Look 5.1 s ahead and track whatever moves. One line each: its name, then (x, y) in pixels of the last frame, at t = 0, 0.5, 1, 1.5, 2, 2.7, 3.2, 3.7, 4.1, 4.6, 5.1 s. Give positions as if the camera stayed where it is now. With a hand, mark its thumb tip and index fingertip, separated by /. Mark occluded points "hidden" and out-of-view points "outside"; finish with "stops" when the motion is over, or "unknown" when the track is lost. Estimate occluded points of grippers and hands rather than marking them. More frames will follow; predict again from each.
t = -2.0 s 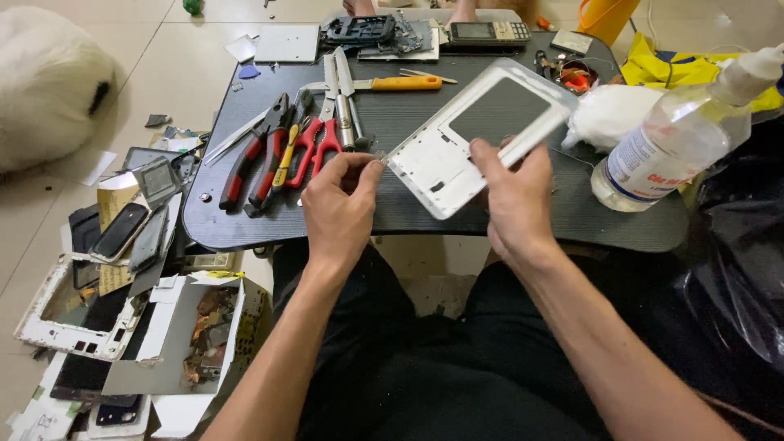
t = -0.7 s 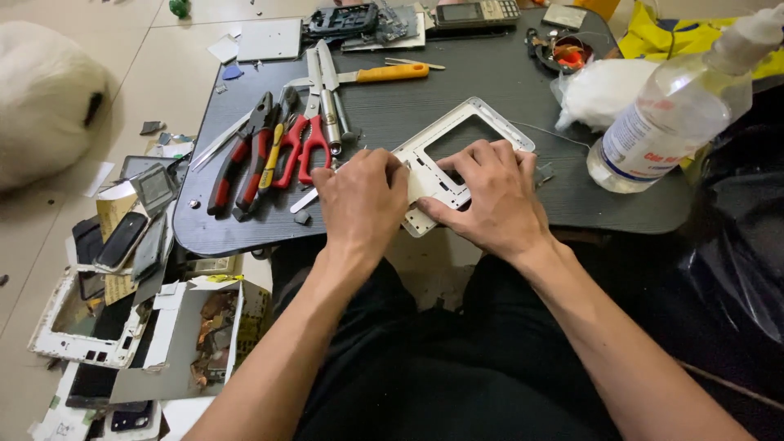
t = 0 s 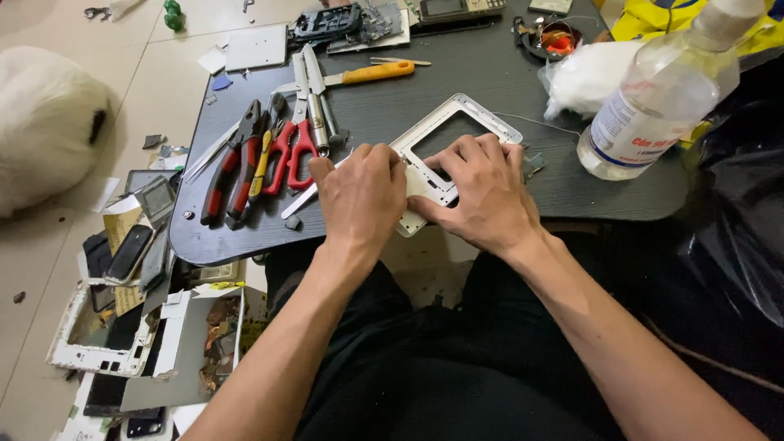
white tablet frame: (446, 160) (447, 163) (435, 171) (446, 162) (441, 167) (452, 152) (435, 147) (438, 161) stops
small metal blade: (395, 158) (397, 156) (397, 154) (402, 136) (407, 148) (401, 143) (404, 148) hidden hidden hidden hidden
left hand: (396, 163)/(393, 167) (394, 162)/(394, 162) (391, 164)/(392, 162) (399, 139)/(399, 133) (405, 154)/(405, 151) (396, 151)/(401, 146) (397, 152)/(401, 146) (402, 154)/(402, 152) (401, 156)/(400, 156) (397, 154)/(393, 156) (391, 154)/(386, 156)
right hand: (406, 199)/(429, 166) (438, 173)/(431, 168) (430, 164)/(435, 149) (440, 148)/(455, 122) (438, 149)/(452, 120) (468, 215)/(483, 193) (409, 174)/(424, 118) (403, 203)/(427, 134) stops

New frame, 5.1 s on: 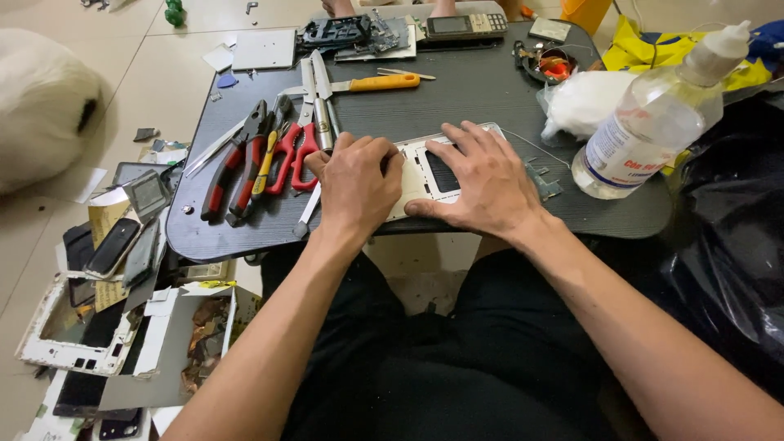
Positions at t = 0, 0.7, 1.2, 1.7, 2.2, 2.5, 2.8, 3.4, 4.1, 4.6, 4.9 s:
left hand: (395, 159)/(390, 161) (403, 156)/(402, 157) (410, 164)/(403, 156) (408, 165)/(401, 166) (405, 167)/(399, 169) (407, 169)/(401, 174) (414, 173)/(411, 179) (404, 169)/(401, 175) (401, 168)/(395, 176) (403, 173)/(397, 179) (401, 164)/(393, 176)

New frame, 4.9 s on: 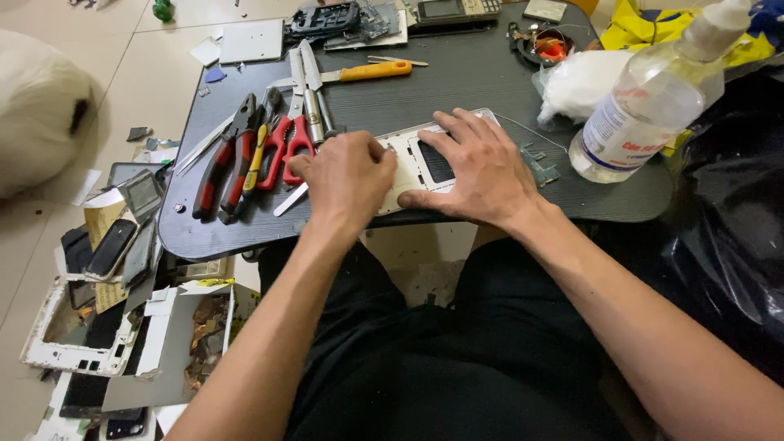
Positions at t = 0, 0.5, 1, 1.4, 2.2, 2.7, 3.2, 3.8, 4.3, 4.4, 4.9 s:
left hand: (392, 155)/(385, 167) (397, 164)/(391, 173) (391, 162)/(388, 171) (397, 160)/(389, 172) (403, 167)/(399, 178) (392, 162)/(393, 169) (402, 165)/(398, 172) (392, 161)/(393, 166) stops

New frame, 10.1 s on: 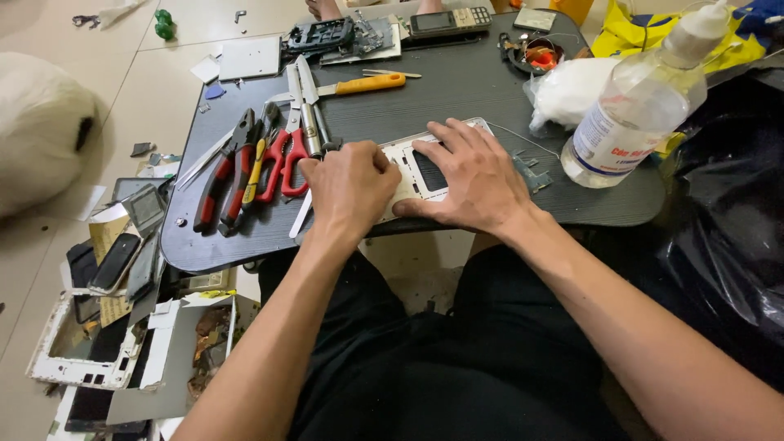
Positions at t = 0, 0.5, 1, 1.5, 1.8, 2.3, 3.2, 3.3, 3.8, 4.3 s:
small metal blade: hidden hidden hidden hidden hidden (370, 151) (392, 144) (402, 132) (388, 163) (391, 166)
left hand: (386, 171)/(386, 177) (391, 174)/(389, 178) (397, 176)/(394, 184) (380, 170)/(382, 175) (392, 174)/(384, 190) (371, 162)/(363, 161) (372, 150)/(375, 174) (354, 143)/(358, 161) (363, 174)/(357, 170) (363, 172)/(356, 168)
right hand: (399, 207)/(415, 143) (396, 209)/(413, 144) (395, 207)/(414, 143) (397, 209)/(413, 144) (398, 207)/(414, 143) (396, 210)/(415, 145) (401, 140)/(392, 136) (412, 140)/(404, 140) (397, 163)/(400, 165) (401, 166)/(404, 167)

